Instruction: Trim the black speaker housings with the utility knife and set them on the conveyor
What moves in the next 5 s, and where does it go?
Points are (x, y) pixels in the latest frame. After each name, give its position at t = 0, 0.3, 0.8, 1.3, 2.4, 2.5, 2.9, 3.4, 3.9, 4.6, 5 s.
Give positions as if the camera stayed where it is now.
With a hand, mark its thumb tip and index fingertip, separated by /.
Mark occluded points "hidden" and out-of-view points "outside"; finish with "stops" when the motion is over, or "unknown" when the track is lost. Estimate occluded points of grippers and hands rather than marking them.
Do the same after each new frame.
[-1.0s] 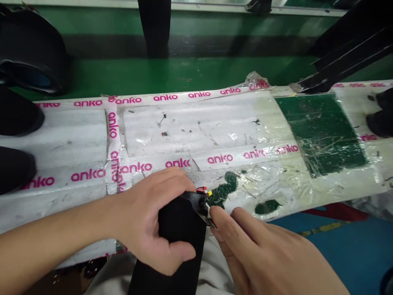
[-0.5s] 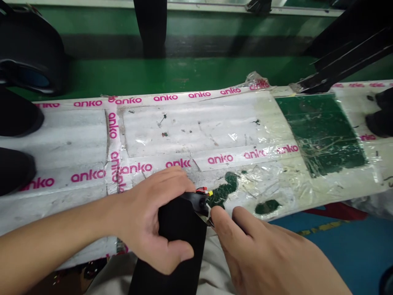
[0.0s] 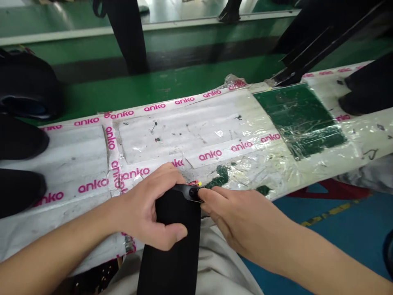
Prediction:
black speaker housing: (172, 244) (156, 244) (181, 244) (158, 235) (164, 234) (164, 237) (158, 238) (161, 234) (167, 236) (165, 246) (168, 236)
blue utility knife: (202, 203) (242, 217) (226, 249) (216, 227) (206, 211) (199, 203) (202, 211) (205, 210) (206, 206) (190, 212) (206, 205)
left hand: (181, 230)/(184, 198) (142, 232)/(167, 191) (174, 262)/(163, 195) (170, 249)/(164, 192) (182, 244)/(168, 202) (181, 239)/(169, 201) (185, 242)/(163, 200) (187, 241)/(165, 201) (192, 232)/(169, 206) (197, 235)/(169, 208) (195, 230)/(170, 209)
right hand: (218, 203)/(205, 204) (235, 214)/(224, 212) (213, 244)/(199, 233) (215, 226)/(201, 213) (208, 227)/(192, 214) (209, 232)/(195, 225) (227, 220)/(201, 207) (216, 228)/(189, 206) (217, 225)/(196, 214) (215, 214)/(192, 203) (221, 226)/(193, 204)

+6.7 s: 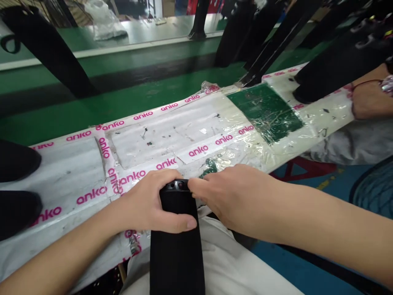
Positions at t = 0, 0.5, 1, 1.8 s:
black speaker housing: (176, 244) (158, 240) (132, 252) (165, 231)
blue utility knife: (221, 204) (248, 210) (193, 204) (205, 197)
left hand: (198, 225)/(183, 198) (153, 241)/(166, 194) (163, 247)/(144, 205) (162, 227)/(177, 178)
right hand: (215, 201)/(206, 200) (222, 211)/(215, 196) (171, 214)/(175, 190) (183, 205)/(186, 185)

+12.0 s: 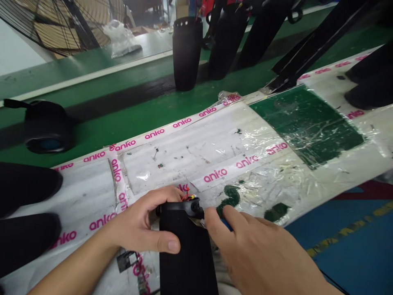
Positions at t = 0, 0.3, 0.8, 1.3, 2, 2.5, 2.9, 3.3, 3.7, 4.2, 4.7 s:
black speaker housing: (186, 252) (185, 258) (175, 271) (174, 267) (178, 290) (161, 285) (142, 285) outside (170, 294) (173, 291) outside
blue utility knife: (225, 223) (213, 215) (203, 226) (203, 222) (211, 228) (215, 249) (218, 271) (236, 280) (225, 264) (222, 259) (229, 262)
left hand: (181, 252)/(184, 217) (180, 248)/(183, 215) (175, 239)/(179, 216) (188, 257)/(173, 217) (185, 257)/(181, 220) (155, 271)/(182, 203) (155, 263)/(166, 209) outside/(185, 241) outside/(192, 238) outside/(194, 241) (206, 266)/(190, 236)
right hand: (236, 241)/(206, 215) (231, 224)/(203, 208) (214, 225)/(197, 216) (235, 234)/(206, 221) (239, 232)/(219, 224) (205, 248)/(193, 232) (206, 247)/(192, 242) (243, 281)/(223, 260) (244, 266)/(216, 243) (255, 281)/(219, 248) (243, 265)/(233, 274)

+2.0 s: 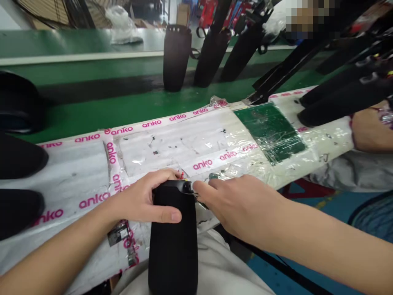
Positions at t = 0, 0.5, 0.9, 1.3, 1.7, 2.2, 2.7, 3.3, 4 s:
black speaker housing: (174, 239) (160, 236) (143, 239) (167, 249) (166, 243) (168, 243) (172, 251) (173, 233) (178, 229)
blue utility knife: (200, 201) (203, 214) (204, 230) (218, 230) (209, 226) (206, 224) (213, 221) (199, 209) (201, 207)
left hand: (181, 216)/(177, 192) (154, 228)/(179, 177) (154, 224)/(164, 184) (190, 252)/(180, 206) (194, 248)/(185, 206) (194, 245)/(187, 208) (196, 225)/(184, 203) (189, 213)/(182, 194) (191, 212)/(186, 189)
right hand: (221, 202)/(206, 198) (197, 211)/(185, 205) (197, 210)/(183, 213) (223, 230)/(210, 218) (223, 227)/(203, 211) (230, 237)/(205, 215) (223, 222)/(216, 228) (215, 207)/(200, 203) (213, 204)/(205, 210)

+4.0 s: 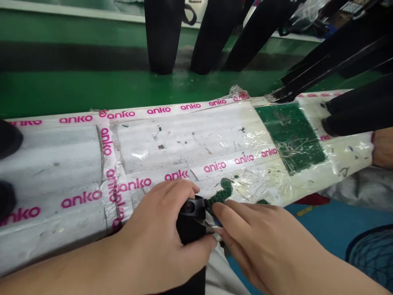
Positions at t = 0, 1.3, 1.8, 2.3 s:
black speaker housing: (186, 256) (185, 258) (185, 282) (180, 281)
blue utility knife: (216, 226) (215, 226) (218, 222) (247, 240)
left hand: (202, 231)/(198, 200) (202, 230)/(205, 205) (209, 237)/(210, 211) (206, 241)/(197, 217)
right hand: (232, 223)/(222, 231) (242, 225)/(225, 228) (250, 243)/(238, 246) (265, 241)/(247, 233)

